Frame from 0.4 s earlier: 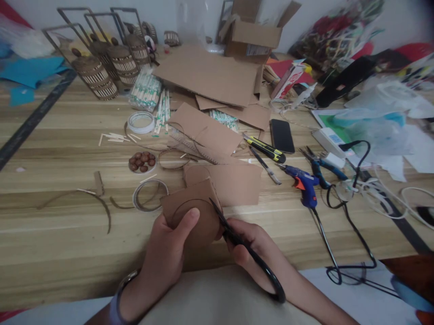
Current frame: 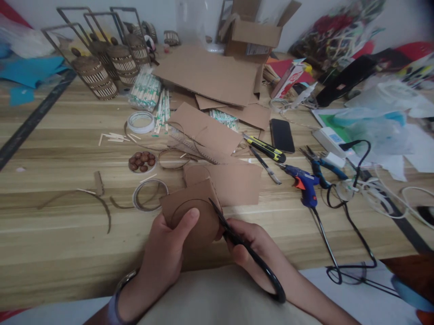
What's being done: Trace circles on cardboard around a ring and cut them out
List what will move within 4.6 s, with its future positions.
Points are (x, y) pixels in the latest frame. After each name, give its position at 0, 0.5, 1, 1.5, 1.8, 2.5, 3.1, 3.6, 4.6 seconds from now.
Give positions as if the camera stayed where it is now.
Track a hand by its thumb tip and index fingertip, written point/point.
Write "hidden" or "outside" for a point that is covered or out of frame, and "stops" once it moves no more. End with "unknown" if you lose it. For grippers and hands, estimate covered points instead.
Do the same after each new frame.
black scissors: (239, 243) (239, 242) (239, 241) (240, 242) (242, 241) (245, 240) (247, 241) (248, 242) (281, 216)
left hand: (203, 204)/(197, 203) (203, 203)/(198, 204) (202, 204)/(198, 206) (202, 203)/(199, 200) (205, 204)/(198, 200) (204, 207)/(200, 205) (206, 210)/(202, 206) (206, 210)/(204, 211) (192, 198)/(190, 190)
right hand: (237, 250)/(220, 248) (235, 248)/(219, 247) (232, 250)/(220, 248) (226, 251)/(225, 252) (230, 259)/(220, 248) (236, 255)/(221, 244) (234, 255)/(228, 251) (231, 255)/(231, 255) (247, 218)/(251, 212)

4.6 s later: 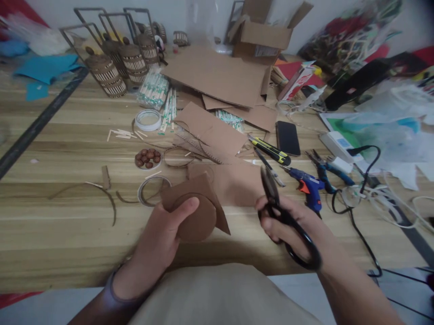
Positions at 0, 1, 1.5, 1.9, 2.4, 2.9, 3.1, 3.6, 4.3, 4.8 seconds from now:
black scissors: (283, 218) (311, 212) (294, 229) (281, 242) (269, 255) (259, 244) (258, 244) (258, 246) (260, 249) (261, 248)
cardboard piece with traced circle: (195, 209) (204, 218) (206, 222) (202, 218) (201, 221) (207, 225) (208, 226) (208, 227) stops
left hand: (196, 195)/(193, 188) (210, 205)/(206, 199) (215, 209)/(209, 205) (209, 206)/(205, 199) (212, 209)/(207, 204) (218, 214)/(214, 207) (218, 215)/(214, 208) (220, 217)/(215, 210) (220, 219)/(215, 213) (220, 221)/(214, 215)
right hand: (249, 217)/(253, 212) (276, 196)/(273, 190) unknown

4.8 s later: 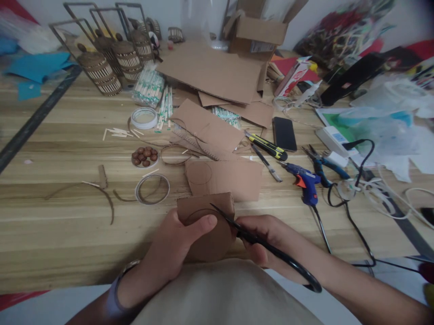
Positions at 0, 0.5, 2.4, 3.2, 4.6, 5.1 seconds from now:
black scissors: (258, 241) (258, 241) (253, 236) (257, 232) (251, 226) (252, 223)
cardboard piece with traced circle: (207, 226) (208, 226) (206, 218) (207, 218) (203, 213) (205, 210)
left hand: (218, 216)/(212, 210) (218, 217)/(213, 210) (212, 204)/(206, 201) (215, 203)/(209, 199) (212, 196)/(204, 195) (212, 196)/(202, 193)
right hand: (250, 259)/(243, 255) (247, 256)/(242, 257) (247, 247)/(236, 248) (245, 236)/(236, 245) (240, 230)/(233, 241) (244, 225)/(230, 238)

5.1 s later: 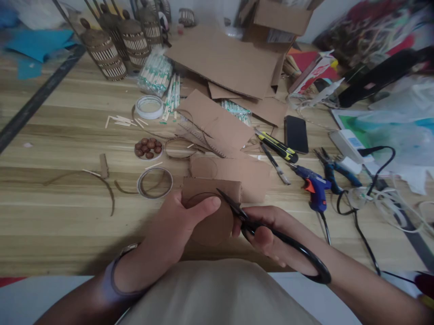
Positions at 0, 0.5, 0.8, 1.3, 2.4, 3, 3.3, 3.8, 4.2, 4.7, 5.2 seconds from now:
black scissors: (264, 230) (265, 232) (265, 232) (261, 233) (261, 236) (259, 236) (260, 233) (257, 220) (257, 211) stops
cardboard piece with traced circle: (210, 209) (211, 210) (211, 210) (210, 213) (210, 216) (210, 216) (209, 216) (208, 205) (209, 200) stops
left hand: (219, 196)/(207, 191) (222, 196)/(213, 190) (222, 198)/(214, 193) (220, 200)/(214, 195) (222, 201)/(216, 196) (221, 201)/(213, 194) (220, 201)/(214, 195) (218, 192)/(210, 184) (220, 189)/(214, 185) (220, 187)/(211, 183) (221, 188)/(215, 185)
right hand: (259, 234)/(236, 242) (258, 235)/(241, 245) (260, 236)/(241, 245) (256, 239)/(241, 247) (248, 240)/(242, 249) (247, 242)/(247, 249) (248, 241)/(242, 246) (247, 228)/(238, 233) (254, 220)/(237, 226) (260, 213)/(229, 218) (255, 213)/(232, 221)

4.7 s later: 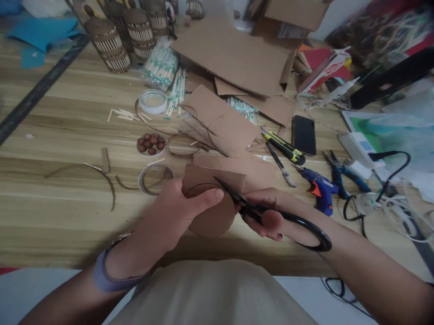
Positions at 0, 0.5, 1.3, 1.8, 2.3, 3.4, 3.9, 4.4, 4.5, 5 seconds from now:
black scissors: (264, 214) (265, 216) (262, 210) (264, 211) (263, 214) (250, 209) (243, 220) (251, 227) (248, 224) (264, 190)
cardboard piece with traced circle: (213, 200) (213, 200) (214, 197) (215, 198) (215, 201) (216, 175) (208, 185) (213, 190) (209, 196) (214, 195)
right hand: (271, 219)/(233, 220) (265, 219)/(236, 223) (264, 212)/(257, 228) (258, 219)/(244, 227) (254, 221)/(252, 232) (251, 190)/(248, 221) (242, 205)/(239, 235) (247, 222)/(226, 228) (247, 230)/(219, 223) (235, 186)/(239, 176)

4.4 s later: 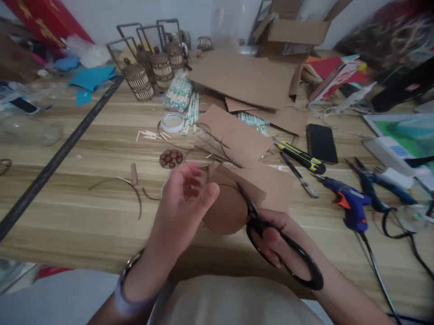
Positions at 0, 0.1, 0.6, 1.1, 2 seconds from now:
black scissors: (269, 236) (267, 233) (280, 199) (281, 211) (293, 242)
cardboard piece with traced circle: (230, 200) (227, 205) (231, 205) (235, 221) (228, 204)
left hand: (221, 187)/(209, 176) (232, 192)/(226, 190) (238, 191)/(230, 190) (250, 199)/(244, 204) (236, 195)/(230, 195)
right hand: (265, 229)/(245, 238) (265, 236)/(237, 233) (251, 196)/(254, 187) (249, 206)/(249, 194) (263, 243)/(258, 239)

